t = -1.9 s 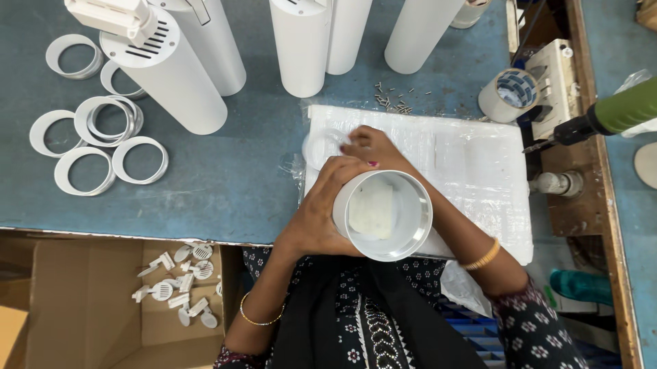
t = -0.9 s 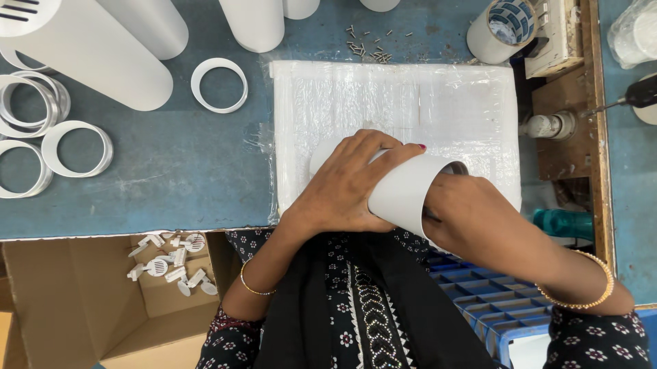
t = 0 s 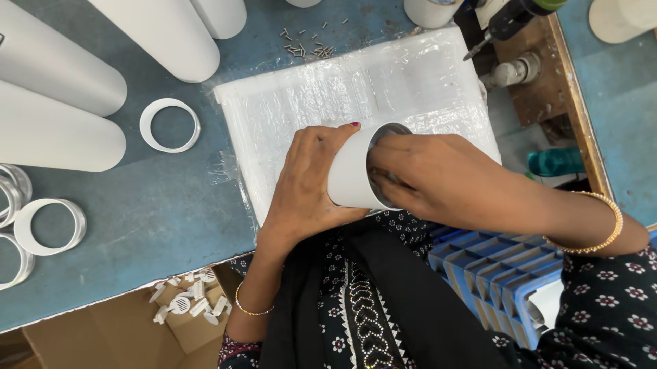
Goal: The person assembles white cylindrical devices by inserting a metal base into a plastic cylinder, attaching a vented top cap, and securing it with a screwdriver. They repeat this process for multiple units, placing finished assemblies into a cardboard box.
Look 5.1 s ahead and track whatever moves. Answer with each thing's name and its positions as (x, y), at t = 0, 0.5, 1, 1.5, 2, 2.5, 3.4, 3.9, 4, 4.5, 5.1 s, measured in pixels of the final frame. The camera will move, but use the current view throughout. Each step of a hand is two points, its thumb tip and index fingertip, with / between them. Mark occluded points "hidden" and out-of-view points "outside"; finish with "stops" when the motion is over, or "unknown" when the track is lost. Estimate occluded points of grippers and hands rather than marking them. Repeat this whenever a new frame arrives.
white cylinder with metal base inside: (354, 168) (364, 182) (323, 171) (308, 164) (316, 165) (293, 198) outside (571, 292) (566, 294) (562, 263) (573, 274)
left hand: (370, 201)/(355, 125) (370, 209)/(366, 138) (350, 211)/(325, 134) (344, 205)/(315, 133) (351, 206)/(325, 130) (348, 210)/(318, 137) (393, 151)/(398, 141) (387, 156)/(389, 147) (386, 156)/(389, 148) (394, 160)/(401, 152) (405, 169)/(405, 164)
right hand: (381, 187)/(379, 172) (433, 176)/(433, 167) (519, 195)/(514, 195) (441, 173)/(442, 176) (438, 167)/(442, 171) (476, 189)/(484, 184) outside (580, 293)/(565, 292) (570, 294)/(559, 300) (551, 254)/(565, 276) (626, 241)/(628, 244)

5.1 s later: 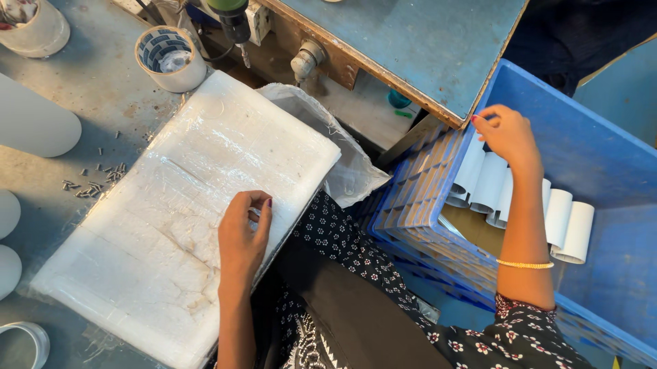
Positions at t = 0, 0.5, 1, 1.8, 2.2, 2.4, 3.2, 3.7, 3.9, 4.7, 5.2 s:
white cylindrical housing tube: outside outside outside (200, 240) (187, 244) (194, 247) (195, 247) (200, 246) (203, 241) (206, 237) (203, 247)
white vented cap with track adapter: hidden outside outside (148, 242) (119, 277) (131, 273) (129, 276) (144, 257) (158, 235) (152, 241) (136, 252)
green electric screwdriver: (230, 12) (230, 12) (230, 12) (230, 12) (230, 12) (230, 12) (230, 12) (230, 12) (230, 12) (236, 36) (212, 69)
left hand: (268, 203)/(266, 199) (188, 213)/(176, 205) outside (223, 224)/(90, 274) (177, 288)/(90, 244) (191, 284)/(102, 245) (176, 295)/(83, 256) (188, 296)/(93, 262) (191, 292)/(99, 264) (140, 259)/(84, 222) (144, 264)/(94, 254)
right hand: (475, 118)/(480, 117) (268, 176)/(272, 182) (259, 176)/(269, 183) (112, 252)/(89, 200) (142, 277)/(90, 216) (173, 301)/(123, 210) (178, 276)/(91, 224) (158, 245)/(127, 164) (146, 178)/(150, 142) outside/(194, 29) (122, 17)/(183, 80)

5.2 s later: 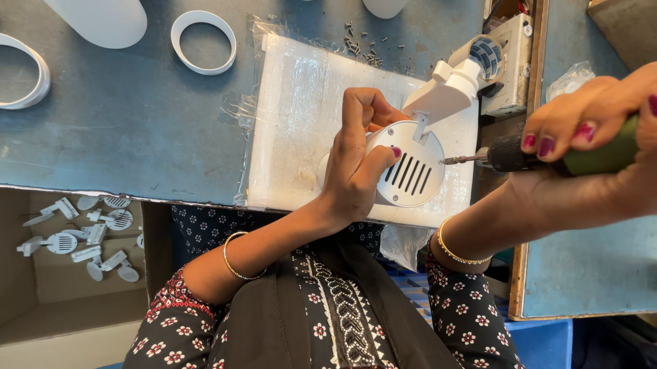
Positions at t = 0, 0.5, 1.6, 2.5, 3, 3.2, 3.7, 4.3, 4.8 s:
green electric screwdriver: (585, 152) (564, 157) (572, 64) (537, 69) (538, 51) (548, 46) (577, 132) (562, 169) (542, 190)
left hand: (392, 152)/(383, 111) (390, 153)/(383, 113) (389, 148)/(384, 112) (388, 151)/(386, 111) (390, 151)/(387, 115) (391, 148)/(387, 117) (392, 132)/(382, 123) (411, 118)/(392, 110) (510, 77)/(517, 73)
right hand: outside/(597, 148) (634, 120)/(575, 132) (579, 25)/(574, 7) (559, 39)/(551, 10) (541, 26)/outside (548, 17)/outside (622, 91)/(611, 72) (605, 145)/(588, 116) (565, 176)/(551, 150)

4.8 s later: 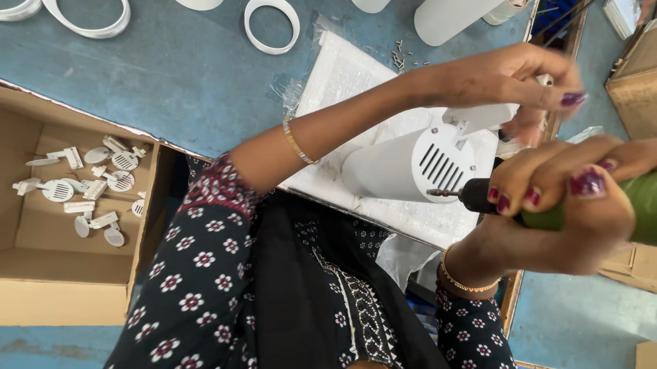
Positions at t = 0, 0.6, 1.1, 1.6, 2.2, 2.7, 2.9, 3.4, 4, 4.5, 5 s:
white vented cap with track adapter: (450, 152) (448, 150) (446, 147) (417, 155) (383, 141) (408, 151) (414, 152) (410, 147) (423, 141) (434, 148) (441, 151)
green electric screwdriver: (570, 200) (567, 197) (616, 159) outside outside outside outside outside outside (654, 144) outside
left hand: (553, 103)/(556, 105) (547, 77)/(515, 95) (537, 74)/(509, 89) (513, 83)/(501, 93) (467, 56)/(468, 65) (481, 65)/(486, 74) (480, 75)/(487, 79) (481, 76)/(491, 56) (508, 65)/(483, 78) (523, 40)/(498, 61) (528, 38)/(504, 61)
right hand: (595, 186)/(584, 165) (595, 166)/(573, 171) outside/(630, 150) (611, 121)/(603, 111) (573, 90)/(561, 97) (589, 41)/(587, 46) (594, 36)/(592, 42) (558, 25)/(565, 32) outside (597, 127)/(620, 127) (416, 200)/(459, 134)

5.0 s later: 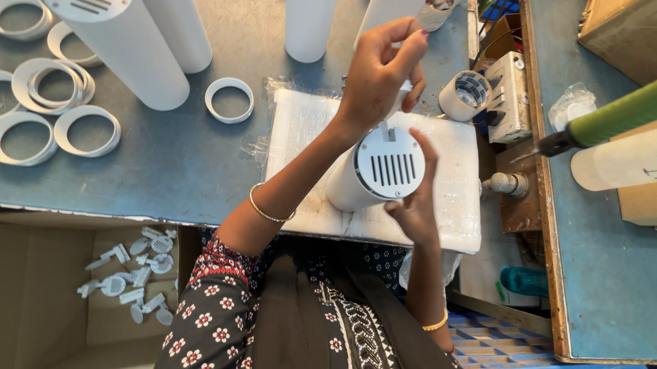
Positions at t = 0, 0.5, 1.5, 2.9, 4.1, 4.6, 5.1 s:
white cylindrical housing tube: (357, 180) (352, 164) stops
white vented cap with track adapter: (391, 157) (401, 150) (406, 148) (411, 137) (393, 70) (383, 76) (378, 76)
green electric screwdriver: (606, 121) (618, 108) (546, 75) (524, 113) stops
left hand: (421, 39)/(413, 63) (430, 30)/(430, 48) (443, 22)/(424, 55) (431, 5)/(427, 36) (394, 35)/(387, 50) (361, 63)/(362, 68) (362, 52)/(354, 61)
right hand: (384, 208)/(416, 135) (616, 81)/(624, 98) (639, 47)/(568, 53) (531, 136)/(614, 115) (390, 76)/(386, 66) (383, 89)/(375, 86) (391, 85)/(383, 81)

